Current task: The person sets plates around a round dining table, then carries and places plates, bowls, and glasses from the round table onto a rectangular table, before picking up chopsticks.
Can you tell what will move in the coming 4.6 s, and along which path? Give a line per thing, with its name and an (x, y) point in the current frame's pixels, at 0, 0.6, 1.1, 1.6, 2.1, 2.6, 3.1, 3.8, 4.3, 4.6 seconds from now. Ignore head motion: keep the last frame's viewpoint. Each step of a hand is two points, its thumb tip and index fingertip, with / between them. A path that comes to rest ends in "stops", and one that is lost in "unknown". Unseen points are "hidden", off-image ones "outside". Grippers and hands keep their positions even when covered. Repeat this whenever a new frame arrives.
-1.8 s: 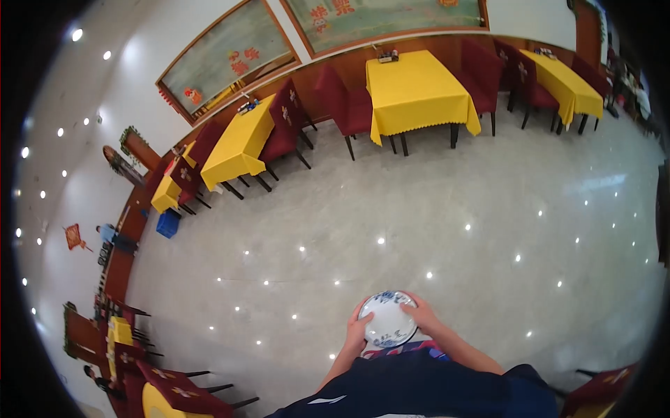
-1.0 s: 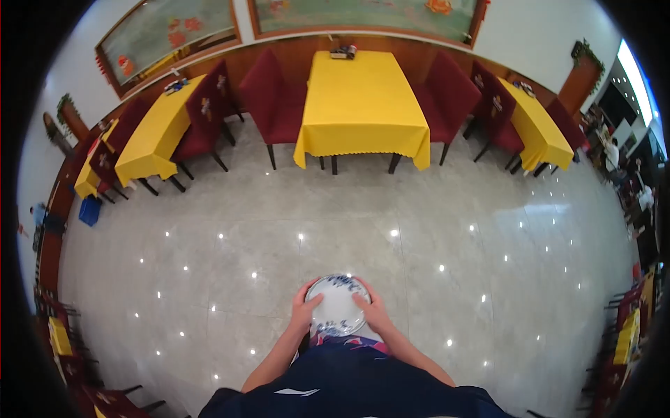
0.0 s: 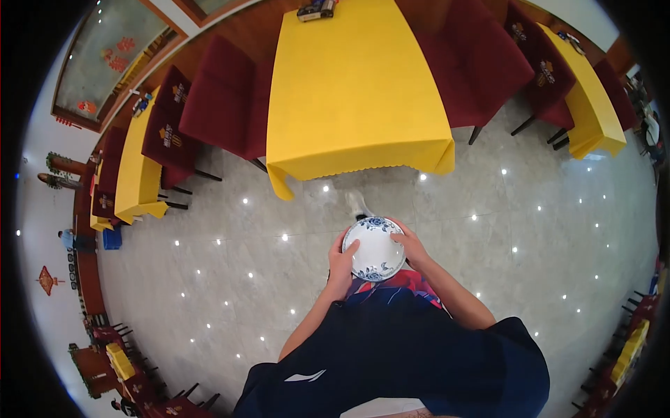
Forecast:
stack of blue floral plates: (374, 249) (355, 102) (356, 82) (354, 74) (356, 69) stops
left hand: (359, 242)/(353, 230) (344, 99)/(340, 95) (339, 78)/(342, 77) (339, 69)/(341, 69) (335, 94)/(334, 86) (339, 146)/(348, 128) (412, 315)/(415, 318) (417, 361)/(415, 358) outside outside
right hand: (391, 237)/(386, 222) (368, 94)/(369, 88) (368, 76)/(369, 72) (364, 67)/(366, 63) (434, 150)/(436, 140) (347, 307)/(355, 306) (284, 320)/(289, 322) (277, 377)/(277, 373) (312, 402)/(314, 400) outside

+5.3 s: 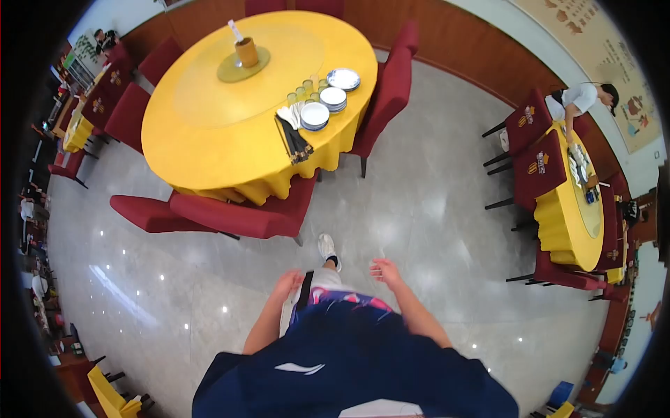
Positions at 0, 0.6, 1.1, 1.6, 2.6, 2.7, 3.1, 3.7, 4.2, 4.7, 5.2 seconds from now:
stack of blue-rimmed white bowls: (333, 99) (333, 99) (334, 101) (336, 85) (336, 204) (340, 239) (343, 342) outside outside outside outside
left hand: (297, 271)/(302, 271) (282, 183)/(289, 182) (305, 126)/(306, 129) (326, 74)/(313, 75) (323, 208)/(312, 213) (331, 251)/(317, 248) (348, 357)/(333, 356) outside outside outside outside
right hand: (379, 260)/(375, 259) (344, 103)/(355, 103) (336, 97)/(335, 97) (337, 81)/(334, 83) (330, 203)/(318, 202) (333, 239)/(320, 240) (337, 346)/(328, 347) outside outside outside outside

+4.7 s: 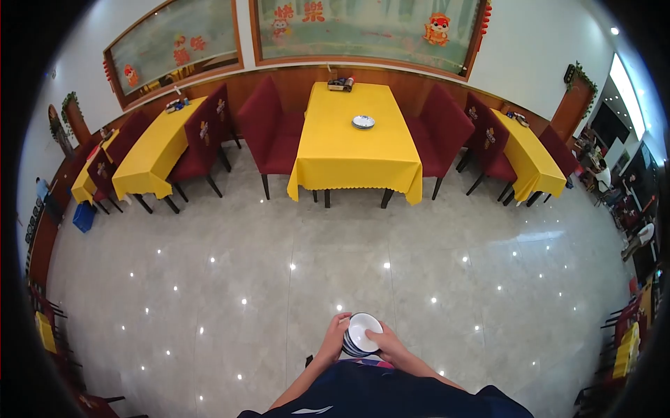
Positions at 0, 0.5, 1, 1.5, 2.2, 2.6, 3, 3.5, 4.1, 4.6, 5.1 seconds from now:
stack of blue-rimmed white bowls: (362, 334) (394, 225) (405, 151) (388, 132) (387, 118) (385, 115) (386, 113) (385, 114) (385, 114) (385, 114) hidden
left hand: (346, 321)/(351, 315) (381, 213)/(386, 217) (394, 143)/(398, 147) (381, 129)/(385, 133) (344, 153)/(344, 159) (347, 162)/(344, 170) (343, 131)/(342, 136) (329, 134)/(329, 141) (361, 157)/(359, 160) (391, 189)/(388, 190) (402, 258)/(399, 259)
right hand: (366, 330)/(367, 322) (394, 229)/(393, 228) (404, 158)/(404, 158) (388, 138)/(389, 139) (389, 121)/(390, 123) (387, 117)/(388, 118) (388, 117)/(390, 116) (401, 121)/(399, 125) (381, 227)/(382, 229) (306, 271)/(306, 271) (331, 309)/(334, 308)

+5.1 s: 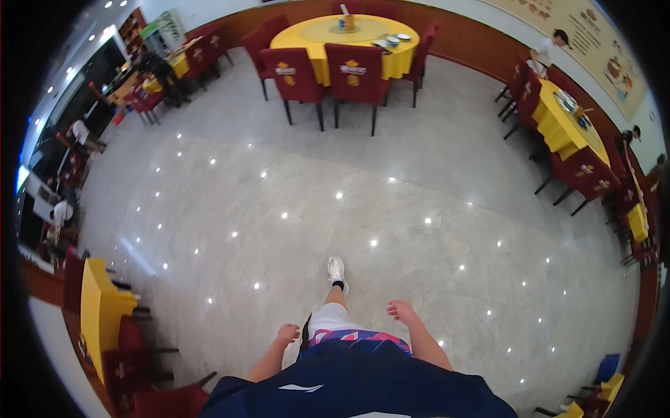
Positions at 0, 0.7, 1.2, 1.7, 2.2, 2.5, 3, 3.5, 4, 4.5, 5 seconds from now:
pair of green-tinted glasses: hidden hidden hidden (393, 39) (393, 39) (393, 39) (393, 39) (392, 39) (393, 33) (422, 29) (424, 29)
left hand: (297, 327)/(299, 328) (333, 200)/(329, 203) (372, 133)/(370, 138) (375, 103)/(377, 106) (382, 87)/(383, 89) (382, 80)/(384, 83) (405, 66)/(406, 70) (412, 63)/(414, 66) (404, 62)/(404, 65) (393, 31)/(388, 29) (393, 33)/(388, 32)
right hand: (394, 301)/(389, 302) (446, 240)/(443, 242) (444, 177)/(443, 182) (440, 88)/(438, 90) (438, 77)/(438, 79) (415, 43)/(414, 42) (396, 34)/(392, 30) (396, 37)/(392, 34) (396, 31)/(392, 28) (420, 23)/(417, 27) (423, 24)/(420, 27)

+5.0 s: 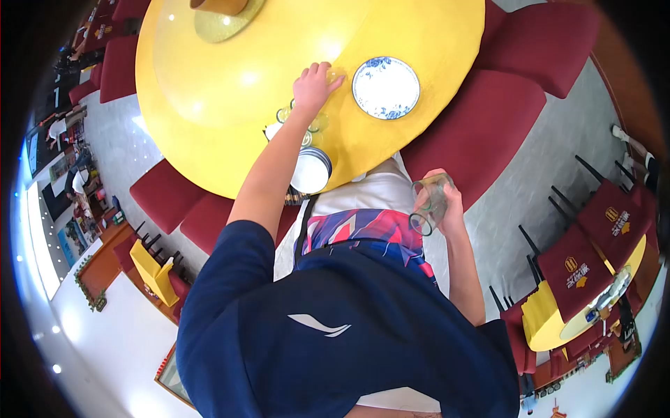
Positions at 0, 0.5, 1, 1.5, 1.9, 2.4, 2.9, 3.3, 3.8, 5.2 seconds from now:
pair of green-tinted glasses: (429, 205) (379, 233) (304, 301) (302, 346) (290, 350) (270, 353) (270, 365) (259, 359) stops
pair of glasses, one clear and one tinted: (328, 79) (302, 250) (294, 321) (304, 357) (303, 366) (290, 368) (291, 362) (273, 376) (262, 368) (258, 369)
left hand: (342, 77)/(328, 67) (299, 233)/(305, 226) (294, 323)/(300, 312) (302, 359)/(307, 353) (295, 365)/(294, 361) (290, 366)/(287, 363) (296, 361)/(291, 359) (279, 377)/(276, 374) (266, 368)/(264, 363) (259, 364)/(259, 366)
right hand: (447, 184)/(427, 178) (367, 235)/(364, 218) (293, 327)/(297, 310) (300, 362)/(302, 351) (283, 360)/(290, 356) (262, 359)/(269, 360) (267, 371)/(271, 369) (253, 363)/(257, 362) (252, 361)/(255, 361) (256, 364)/(254, 364)

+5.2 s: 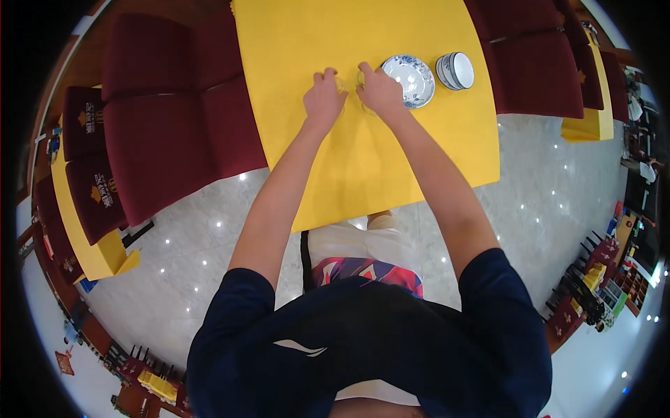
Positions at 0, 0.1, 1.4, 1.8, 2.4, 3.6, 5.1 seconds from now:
pair of glasses, one clear and one tinted: (337, 92) (340, 81) (360, 81) (357, 87) (374, 113) hidden hidden
left hand: (345, 93)/(333, 73) (347, 85)/(338, 65) (343, 101)/(325, 99) (354, 98)/(341, 95) (372, 222)/(380, 206) (434, 350)/(432, 346) (433, 393)/(431, 392)
right hand: (361, 88)/(366, 70) (358, 82)/(363, 67) (371, 107)/(372, 85) (405, 162)/(409, 142) (385, 322)/(382, 320) (368, 376)/(366, 373) (413, 401)/(413, 399)

